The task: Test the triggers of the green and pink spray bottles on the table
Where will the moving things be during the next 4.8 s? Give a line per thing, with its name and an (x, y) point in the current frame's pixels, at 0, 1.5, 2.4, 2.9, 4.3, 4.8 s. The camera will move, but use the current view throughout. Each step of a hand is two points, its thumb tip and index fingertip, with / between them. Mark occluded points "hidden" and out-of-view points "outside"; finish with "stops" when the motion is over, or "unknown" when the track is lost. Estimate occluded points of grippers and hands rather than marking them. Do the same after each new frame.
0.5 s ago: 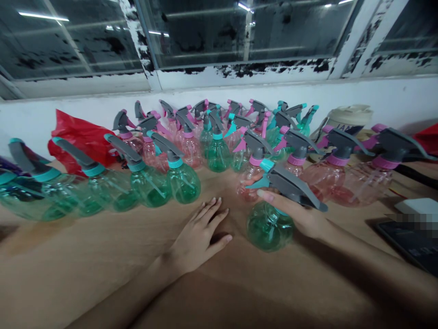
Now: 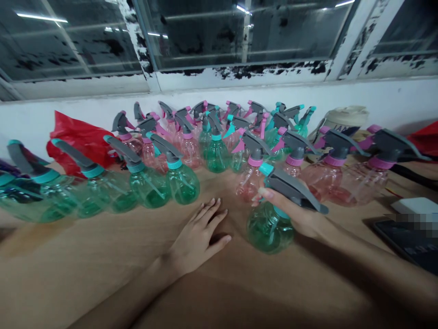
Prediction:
right hand: (259, 192)/(258, 198) (255, 195)/(247, 184) (258, 194)/(247, 181) (257, 193)/(246, 179) (258, 189)/(248, 179) (257, 191)/(249, 176)

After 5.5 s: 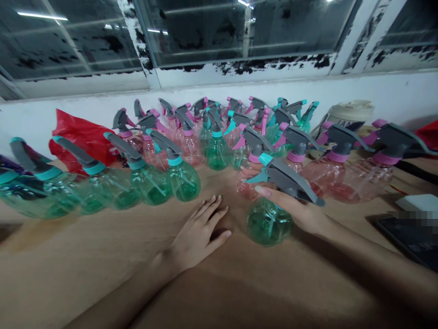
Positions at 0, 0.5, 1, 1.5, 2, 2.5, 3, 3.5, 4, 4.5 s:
green spray bottle: (274, 207) (276, 216) (274, 216) (272, 216) (235, 197) (217, 175) (216, 172) stops
pink spray bottle: (251, 168) (251, 168) (251, 168) (251, 168) (251, 168) (251, 168) (251, 168) (251, 168) (251, 173) (262, 203)
left hand: (228, 233)/(228, 209) (229, 232)/(228, 209) (229, 232)/(228, 208) (230, 232)/(227, 209) (207, 252)/(209, 228) (209, 253)/(212, 230) (214, 246)/(218, 225) (217, 242)/(221, 221) (225, 238)/(229, 217) (235, 239)/(230, 207)
right hand: (256, 188)/(246, 173) (257, 198)/(252, 195) unknown

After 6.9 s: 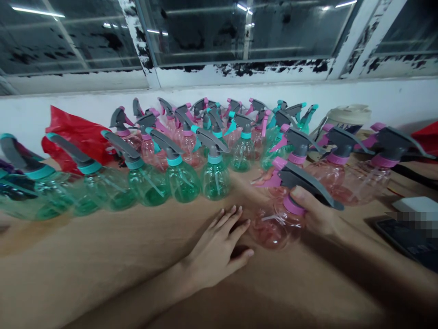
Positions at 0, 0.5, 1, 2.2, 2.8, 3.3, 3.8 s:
pink spray bottle: (279, 217) (287, 211) (287, 214) (284, 214) (287, 216) (290, 219) (289, 221)
right hand: (288, 186)/(265, 188) (273, 180)/(262, 183) (268, 184)/(261, 184) (269, 186)/(261, 188) unknown

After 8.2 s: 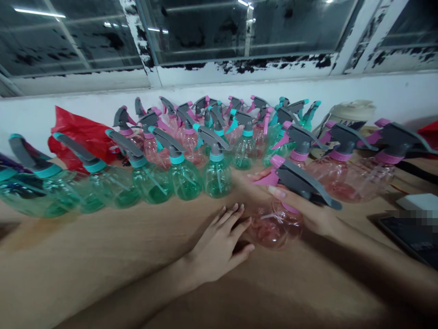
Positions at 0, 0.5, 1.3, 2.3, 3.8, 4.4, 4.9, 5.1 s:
pink spray bottle: (279, 215) (279, 214) (279, 214) (280, 213) hidden (268, 190) (253, 169) (252, 169)
left hand: (252, 248)/(251, 223) (252, 250)/(251, 223) (252, 248)/(252, 222) (251, 248)/(251, 223) (250, 246)/(250, 221) (239, 237)/(241, 224) (240, 237)/(243, 222) (240, 236)/(243, 221)

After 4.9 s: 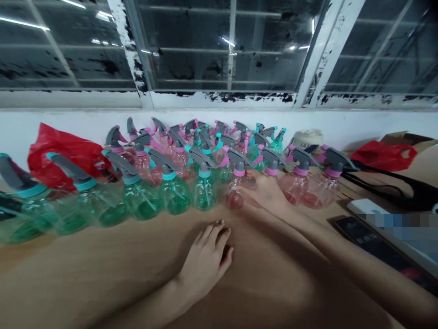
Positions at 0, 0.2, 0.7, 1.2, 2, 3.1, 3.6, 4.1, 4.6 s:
pink spray bottle: (271, 170) (271, 170) (271, 170) (272, 180) (305, 227) (256, 214) (253, 218) (248, 217) (249, 220)
right hand: (236, 186)/(241, 174) (237, 185)/(242, 171) (283, 181)/(285, 178) (263, 182)/(272, 174) (284, 230)/(272, 205) (244, 198)/(241, 201) (245, 203)/(239, 201) stops

